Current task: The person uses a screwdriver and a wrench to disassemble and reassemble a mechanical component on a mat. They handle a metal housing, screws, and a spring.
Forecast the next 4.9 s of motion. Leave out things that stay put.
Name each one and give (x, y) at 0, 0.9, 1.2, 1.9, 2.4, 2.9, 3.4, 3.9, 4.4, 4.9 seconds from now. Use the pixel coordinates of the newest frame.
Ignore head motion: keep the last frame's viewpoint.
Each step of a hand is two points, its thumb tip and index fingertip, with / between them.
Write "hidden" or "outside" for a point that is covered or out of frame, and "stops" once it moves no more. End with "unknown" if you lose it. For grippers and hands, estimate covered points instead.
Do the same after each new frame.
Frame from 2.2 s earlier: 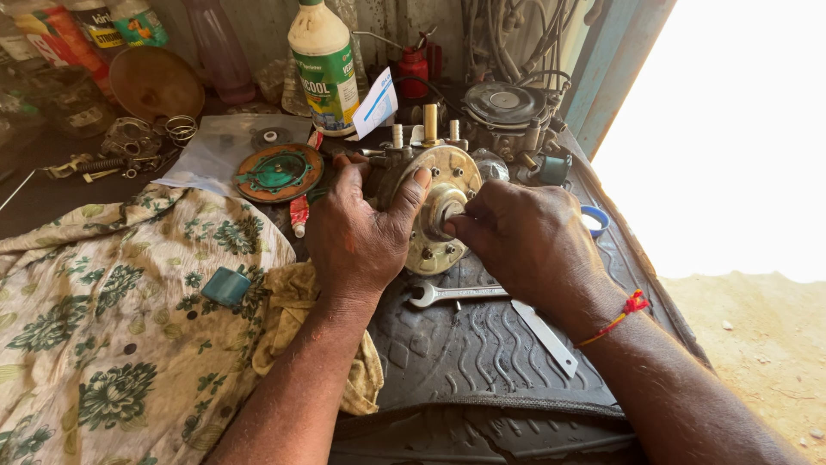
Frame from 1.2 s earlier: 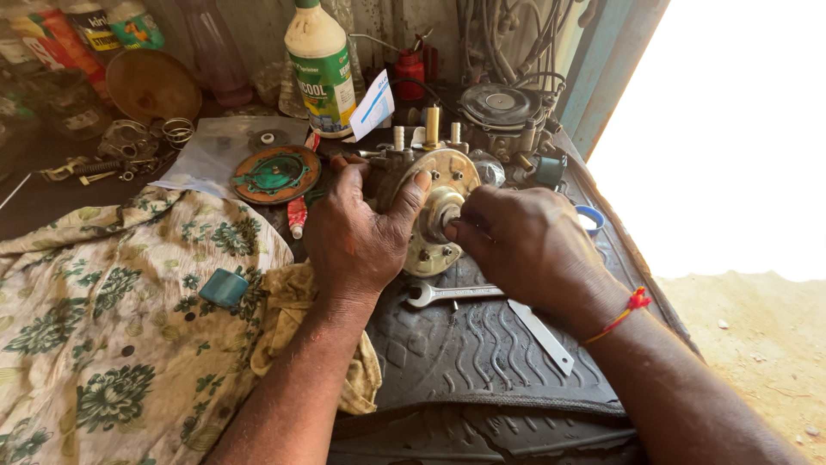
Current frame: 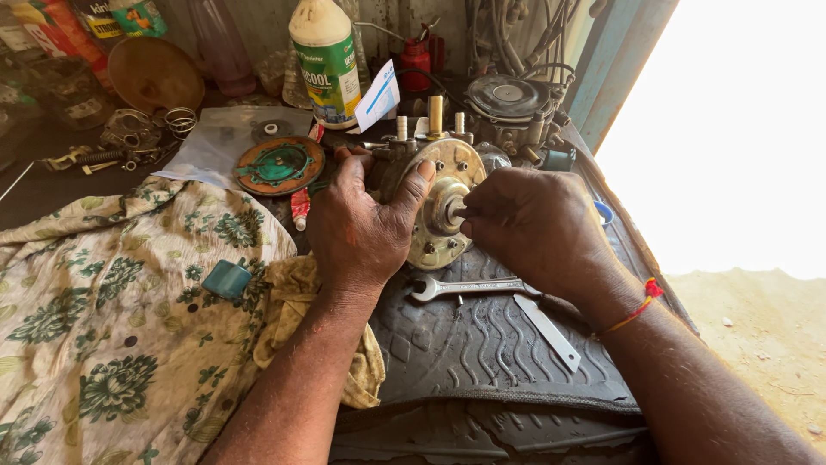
right hand: (467, 225)/(475, 206) (463, 222)/(471, 213) (457, 222)/(476, 216) (454, 210)/(487, 218) (460, 212)/(487, 230) (474, 224)/(489, 211) (470, 217)/(468, 202) (463, 223)/(465, 206) (455, 225)/(456, 214) (453, 221)/(473, 210)

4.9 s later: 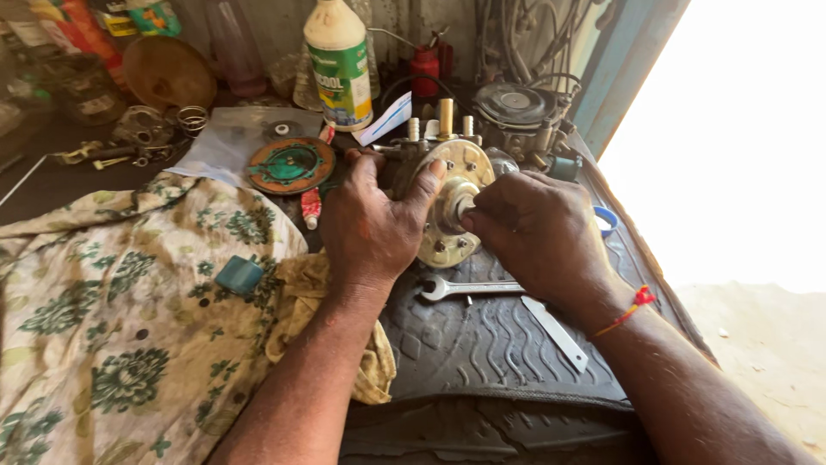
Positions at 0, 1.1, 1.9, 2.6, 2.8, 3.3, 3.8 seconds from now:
round metal housing with pipe fittings: (444, 195) (452, 197) (453, 202) (458, 174) (463, 193) (475, 193) (480, 197)
left hand: (440, 167)/(400, 167) (454, 171)/(409, 168) (454, 173)/(408, 167) (463, 198)/(414, 143) (463, 229)/(438, 151) (445, 223)/(454, 170) (437, 251)/(434, 154)
right hand: (467, 221)/(485, 211) (478, 180)/(497, 245) (467, 227)/(495, 228) (511, 179)/(523, 191) (516, 215)/(518, 207) (539, 201)/(519, 188) (571, 151)/(561, 143)

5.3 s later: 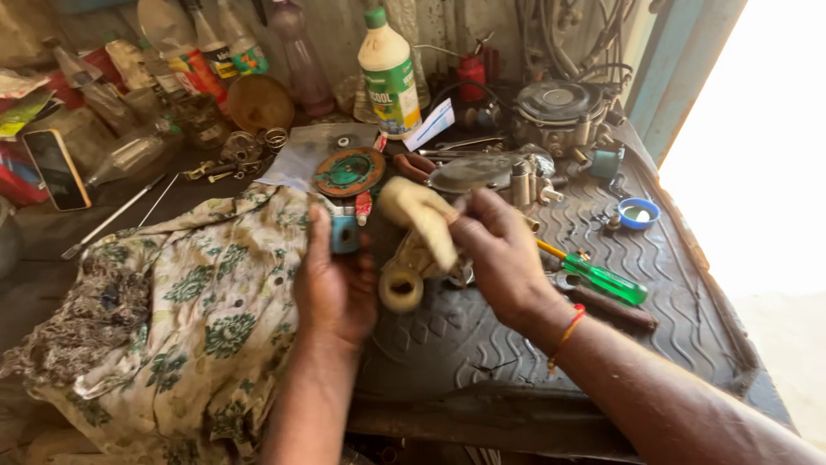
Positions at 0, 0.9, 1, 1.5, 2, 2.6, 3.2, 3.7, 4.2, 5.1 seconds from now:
blue solenoid coil: (343, 234) (311, 239) (327, 241) (516, 272) (517, 281) (522, 278) (519, 263) stops
stained yellow rag: (418, 226) (392, 260) (394, 268) stops
flat steel blade: (574, 323) (574, 323) (574, 323) (574, 323) (562, 303) (564, 279) (560, 254) (547, 256) (548, 265) hidden
small roll of thread tape: (401, 288) (408, 346) stops
left hand: (312, 216)/(342, 222) (271, 252)/(309, 232) (284, 249)/(329, 232) (489, 239)/(516, 258) (498, 254)/(514, 260) (498, 246)/(528, 265) (497, 229)/(516, 254) (499, 230)/(519, 250) stops
right hand: (445, 223)/(447, 225) (394, 296)/(390, 272) (405, 292)/(401, 272) (585, 317)/(597, 314) (583, 319)/(603, 318) (585, 298)/(588, 299) (567, 259)/(574, 254) (558, 262)/(567, 257) (558, 275)/(563, 262) (558, 268)/(563, 264)

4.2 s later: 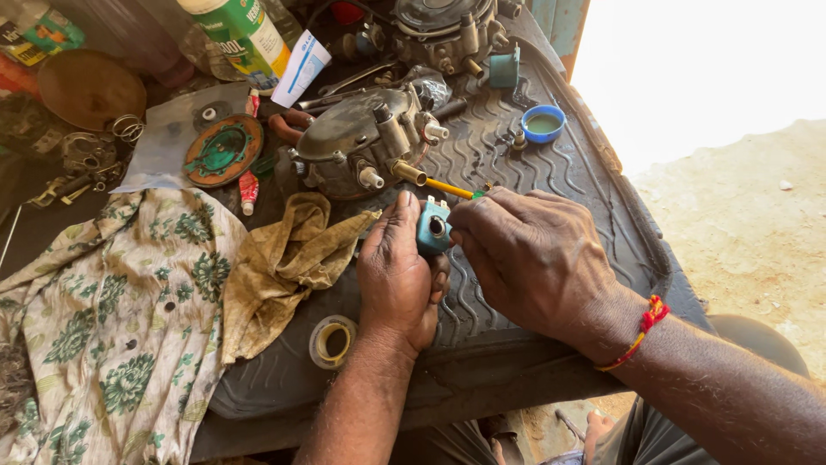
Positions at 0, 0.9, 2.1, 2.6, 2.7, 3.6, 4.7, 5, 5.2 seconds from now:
blue solenoid coil: (434, 227) (434, 229) (429, 224) (427, 230) (421, 230) (424, 224) (508, 98) stops
flat steel blade: (448, 230) hidden (437, 229) (448, 221) (451, 226) (480, 195) (629, 144) (630, 148) (635, 149)
left hand: (401, 193)/(430, 213) (402, 196)/(430, 214) (398, 196)/(427, 207) (390, 203)/(423, 221) (385, 203)/(421, 220) (431, 220)/(428, 208) (499, 65)/(507, 30) (509, 85)/(502, 65) (525, 67)/(519, 42)
right hand: (462, 238)/(463, 222) (458, 231)/(462, 225) (448, 240)/(458, 231) (461, 232)/(471, 225) (466, 229)/(474, 223) (493, 204)/(503, 200) (638, 118)/(620, 124) (640, 119)/(624, 127) (643, 122)/(629, 129)

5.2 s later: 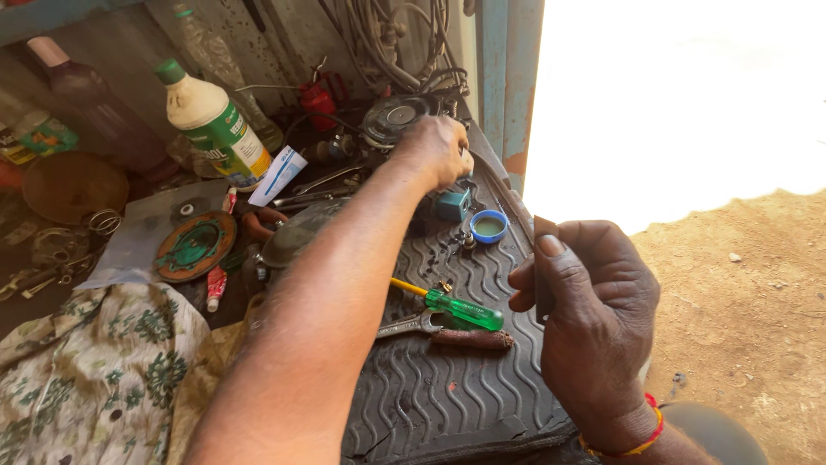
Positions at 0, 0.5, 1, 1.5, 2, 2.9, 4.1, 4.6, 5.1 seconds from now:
blue solenoid coil: hidden (434, 294) (394, 357) (393, 350) (395, 356) stops
flat steel blade: (545, 264) (540, 257) (472, 301) (409, 342) (405, 348) (399, 361) (405, 353) (400, 363) (407, 350)
left hand: (472, 166)/(466, 145) (432, 317)/(422, 273) (403, 369)/(393, 330) (408, 379)/(392, 331) (415, 375)/(397, 338) (416, 374)/(399, 340) (417, 378)/(399, 341) (415, 381)/(397, 341) (410, 376)/(388, 339)
right hand: (549, 240)/(541, 244) (550, 229)/(538, 238) (438, 300)/(445, 299) (421, 351)/(425, 339) (417, 350)/(426, 341) (410, 366)/(414, 357) (413, 352)/(423, 346) (413, 370)/(413, 361) (419, 360)/(423, 352)

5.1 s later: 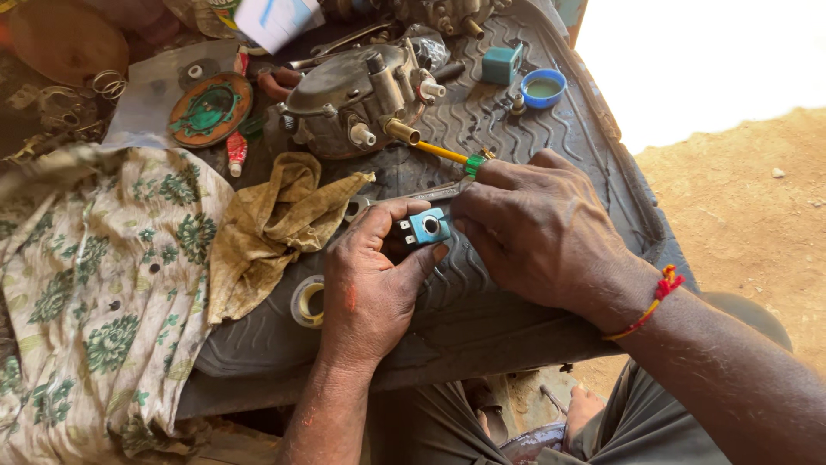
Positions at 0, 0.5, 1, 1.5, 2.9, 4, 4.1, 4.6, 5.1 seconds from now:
blue solenoid coil: (429, 227) (427, 228) (423, 227) (425, 229) (386, 213) (412, 218) (406, 218) (398, 223) (435, 191)
flat steel blade: (445, 218) (442, 236) (436, 233) (435, 234) (442, 192) (425, 217) (416, 230) (443, 217) hidden
left hand: (445, 247)/(424, 208) (445, 245)/(426, 210) (449, 244)/(433, 209) (448, 250)/(438, 208) (372, 211)/(371, 175) (380, 202)/(407, 224) (369, 201)/(399, 221) (413, 238)/(382, 195) (427, 211)/(410, 120)
right hand: (458, 228)/(463, 220) (451, 244)/(456, 237) (449, 242)/(451, 235) (449, 239)/(451, 231) (456, 201)/(466, 197) (433, 225)/(441, 222) (432, 238)/(441, 230) (462, 203)/(444, 188) (436, 222)/(419, 154)

